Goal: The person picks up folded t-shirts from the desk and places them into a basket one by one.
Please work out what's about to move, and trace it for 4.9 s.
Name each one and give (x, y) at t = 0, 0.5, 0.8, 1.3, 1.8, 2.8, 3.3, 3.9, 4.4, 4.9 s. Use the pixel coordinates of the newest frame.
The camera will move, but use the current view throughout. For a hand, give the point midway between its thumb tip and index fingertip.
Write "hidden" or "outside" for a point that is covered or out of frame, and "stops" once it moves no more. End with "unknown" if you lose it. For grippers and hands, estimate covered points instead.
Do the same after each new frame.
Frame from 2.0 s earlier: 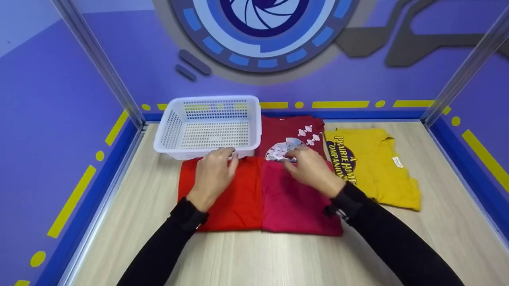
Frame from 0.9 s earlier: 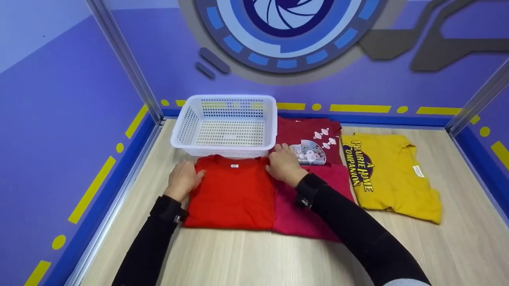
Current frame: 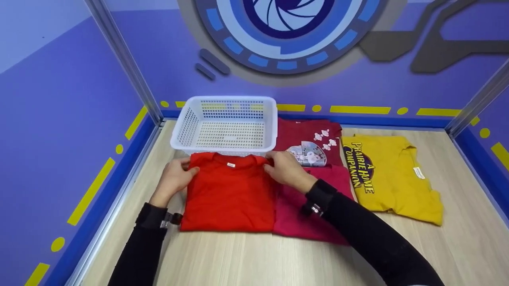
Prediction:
plain bright red t-shirt: (230, 193) (226, 181) (221, 150) (214, 124) (217, 126) (227, 122) (235, 125) stops
crimson pink t-shirt: (299, 207) (299, 207) (299, 207) (299, 207) (299, 207) (299, 207) (299, 207) (299, 207) (299, 207) (319, 204)
left hand: (201, 168) (192, 158) (180, 137) (184, 101) (192, 107) (201, 109) (233, 110) (277, 158) (283, 175) (284, 179)
right hand: (267, 168) (266, 157) (262, 133) (259, 98) (257, 106) (261, 111) (259, 110) (306, 148) (337, 173) (336, 182)

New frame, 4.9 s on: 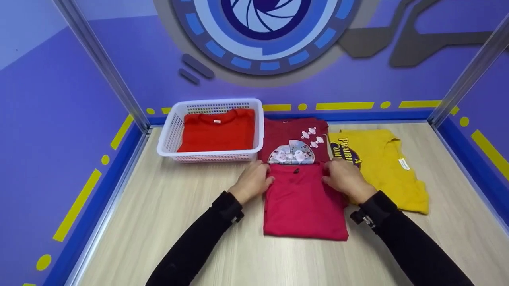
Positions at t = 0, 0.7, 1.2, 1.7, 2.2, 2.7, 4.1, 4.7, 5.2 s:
crimson pink t-shirt: (303, 200) (302, 205) (289, 197) (267, 164) (231, 144) (206, 137) (208, 138) (212, 134) (215, 133)
left hand: (274, 178) (272, 181) (263, 170) (240, 148) (204, 127) (177, 113) (186, 121) (191, 122) (205, 108)
right hand: (325, 178) (320, 177) (317, 169) (304, 147) (270, 126) (241, 114) (239, 120) (243, 119) (245, 108)

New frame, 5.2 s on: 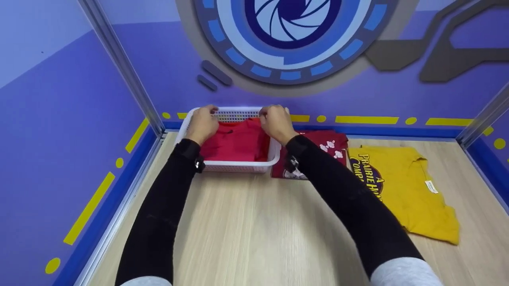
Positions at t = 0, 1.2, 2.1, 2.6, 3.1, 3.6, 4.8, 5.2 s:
dark red floral print t-shirt: (321, 148) (321, 148) (321, 148) (321, 148) (321, 148) (321, 148) (308, 217) (309, 216)
left hand: (221, 116) (304, 169) (299, 182) (298, 208) (291, 224) (271, 192) (277, 188) (278, 183)
right hand: (263, 118) (328, 164) (325, 178) (325, 202) (325, 222) (335, 196) (331, 190) (335, 188)

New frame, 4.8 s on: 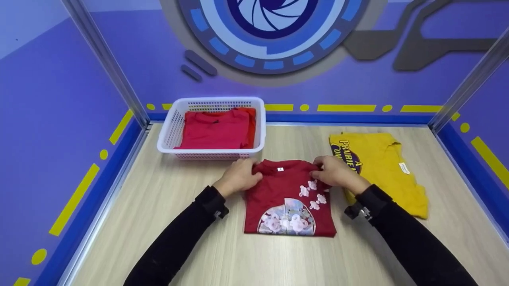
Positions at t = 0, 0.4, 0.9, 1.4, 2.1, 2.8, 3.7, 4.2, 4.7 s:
dark red floral print t-shirt: (289, 197) (288, 195) (268, 176) (228, 144) (208, 130) (214, 129) (216, 124) (217, 127) (220, 126)
left hand: (262, 174) (263, 170) (239, 158) (201, 128) (182, 104) (188, 112) (189, 105) (197, 113) (212, 146)
right hand: (313, 175) (316, 172) (307, 159) (274, 130) (247, 108) (246, 116) (247, 107) (247, 115) (238, 152)

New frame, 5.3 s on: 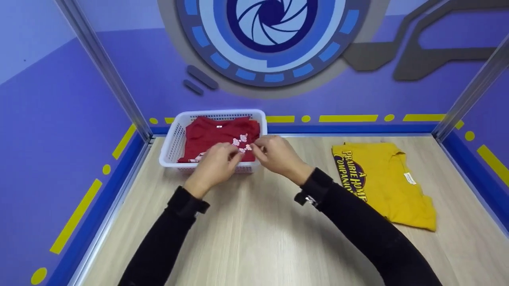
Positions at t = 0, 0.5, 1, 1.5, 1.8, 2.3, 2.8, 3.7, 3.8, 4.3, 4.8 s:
yellow t-shirt with lettering: (383, 182) (383, 182) (379, 180) (362, 180) (345, 182) (342, 183) (322, 180) (307, 190) (307, 190) (308, 191) (311, 194)
left hand: (245, 158) (294, 177) (298, 191) (302, 187) (315, 178) (315, 177) (301, 188) (284, 177) (284, 173) (279, 168) (280, 173)
right hand: (257, 153) (326, 174) (376, 186) (357, 186) (340, 187) (336, 189) (322, 186) (326, 177) (333, 170) (336, 168) (338, 173)

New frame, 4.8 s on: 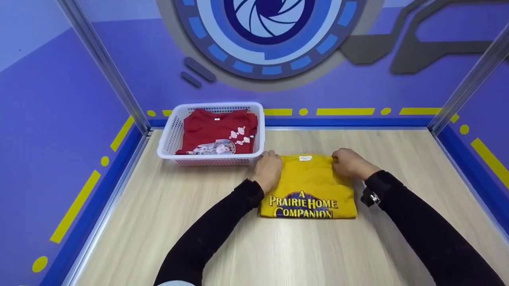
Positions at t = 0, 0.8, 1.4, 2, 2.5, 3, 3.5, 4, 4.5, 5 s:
yellow t-shirt with lettering: (307, 186) (299, 176) (251, 149) (205, 137) (211, 131) (217, 132) stops
left hand: (277, 165) (269, 155) (211, 130) (166, 112) (177, 105) (183, 116) (186, 112) (200, 122) (203, 129) (204, 148)
right hand: (334, 165) (337, 153) (295, 133) (245, 114) (248, 109) (249, 116) (255, 117) (252, 125) (246, 131) (239, 150)

